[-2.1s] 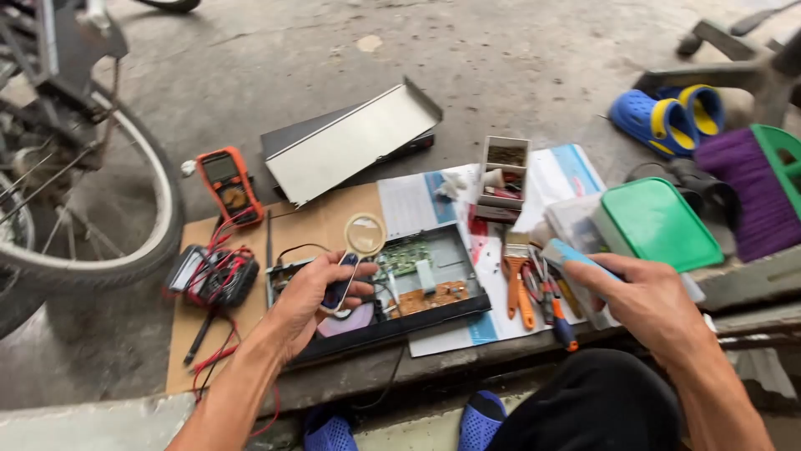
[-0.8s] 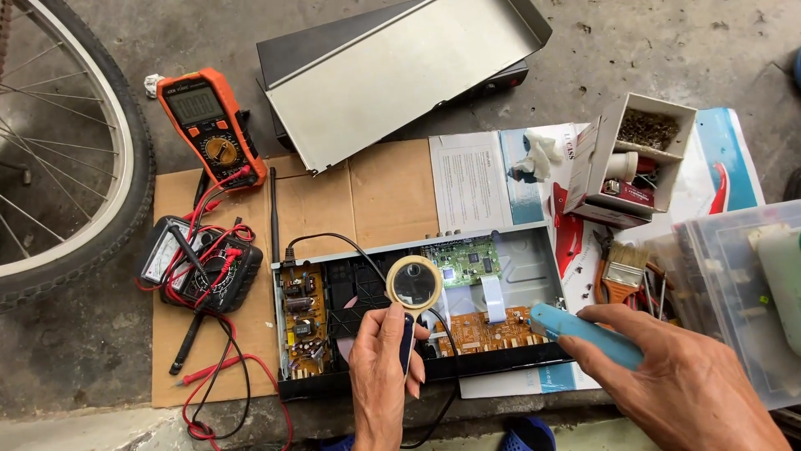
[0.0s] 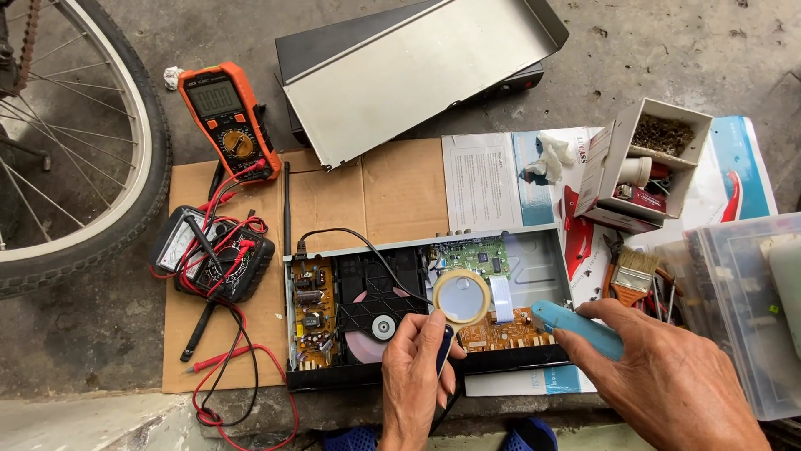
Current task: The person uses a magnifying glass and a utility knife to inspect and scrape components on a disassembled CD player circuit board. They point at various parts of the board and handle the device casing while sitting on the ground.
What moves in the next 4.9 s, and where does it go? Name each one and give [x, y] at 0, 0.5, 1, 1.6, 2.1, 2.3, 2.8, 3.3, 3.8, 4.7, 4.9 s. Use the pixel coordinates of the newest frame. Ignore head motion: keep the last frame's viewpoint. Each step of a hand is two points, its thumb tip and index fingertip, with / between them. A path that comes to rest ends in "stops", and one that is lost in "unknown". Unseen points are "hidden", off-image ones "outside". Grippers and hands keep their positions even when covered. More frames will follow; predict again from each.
light blue lighter-shaped tool: [579, 330] [578, 327] [573, 326] [561, 323] stops
left hand: [438, 314]/[446, 339] [444, 319]/[449, 344] [446, 321]/[448, 349] [454, 315]/[455, 320] stops
right hand: [561, 336]/[582, 328] [559, 332]/[583, 324] [556, 332]/[579, 321] [545, 330]/[572, 323] [548, 332]/[570, 318] [544, 330]/[570, 322] [546, 329]/[571, 321] [542, 328]/[573, 325] [546, 329]/[573, 322] [543, 328]/[568, 323] [544, 327]/[574, 329]

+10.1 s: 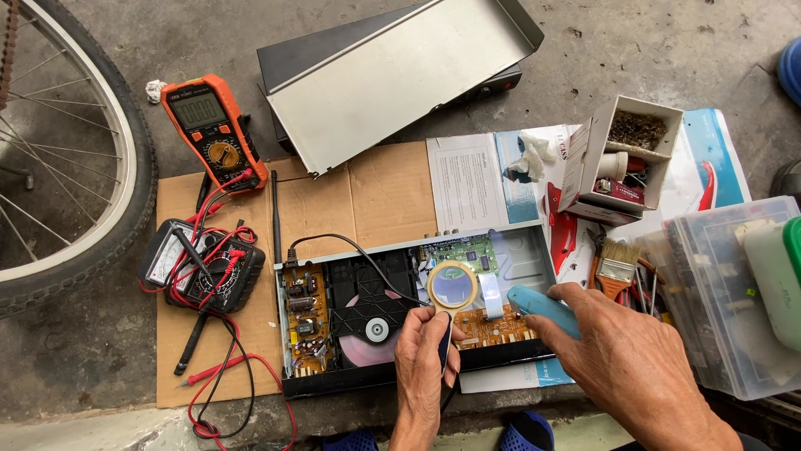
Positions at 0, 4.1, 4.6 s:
gold-rimmed magnifying glass with dark blue handle: [451, 306] [368, 337] [353, 331]
left hand: [443, 316]/[446, 320] [366, 386]/[368, 337] [360, 369]/[361, 330]
right hand: [526, 319]/[557, 313] [615, 420]/[612, 341] unknown

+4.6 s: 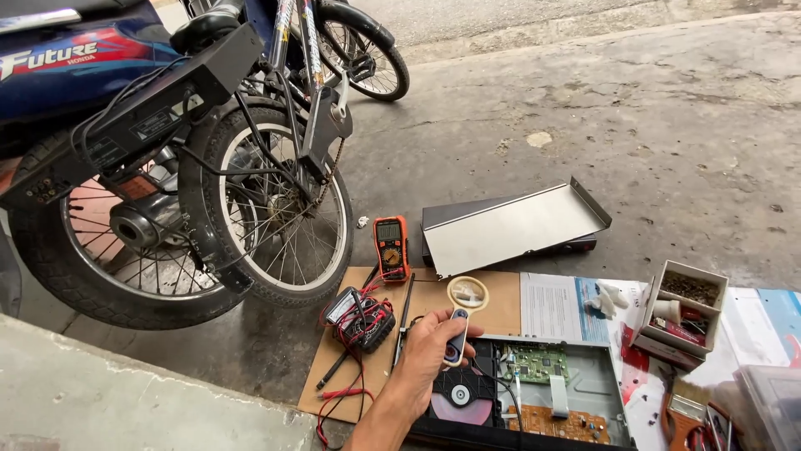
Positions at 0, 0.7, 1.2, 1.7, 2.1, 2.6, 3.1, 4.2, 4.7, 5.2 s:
gold-rimmed magnifying glass with dark blue handle: [463, 309] [507, 327] [528, 347] outside outside outside hidden hidden hidden hidden
left hand: [464, 323]/[465, 317] [499, 339]/[506, 332] [515, 377]/[517, 345] [407, 322]/[419, 338] [416, 337]/[417, 322] [416, 337]/[419, 325] [421, 324]/[426, 329] [422, 333]/[418, 340] [411, 323]/[396, 363] [409, 372]/[403, 371]

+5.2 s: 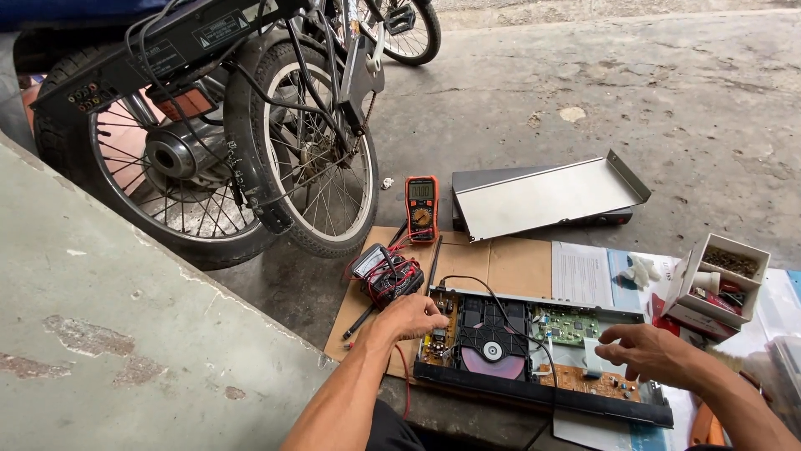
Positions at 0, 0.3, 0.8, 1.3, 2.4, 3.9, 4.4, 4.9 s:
left hand: [446, 323]/[438, 322] [441, 322]/[432, 330] [437, 323]/[430, 330] [427, 321]/[432, 328] [427, 321]/[432, 306] [494, 318]/[489, 270] stops
right hand: [599, 348]/[596, 350] [598, 346]/[595, 349] [602, 347]/[598, 341] [602, 346]/[599, 342] [603, 315]/[600, 281] [562, 360]/[556, 322] stops

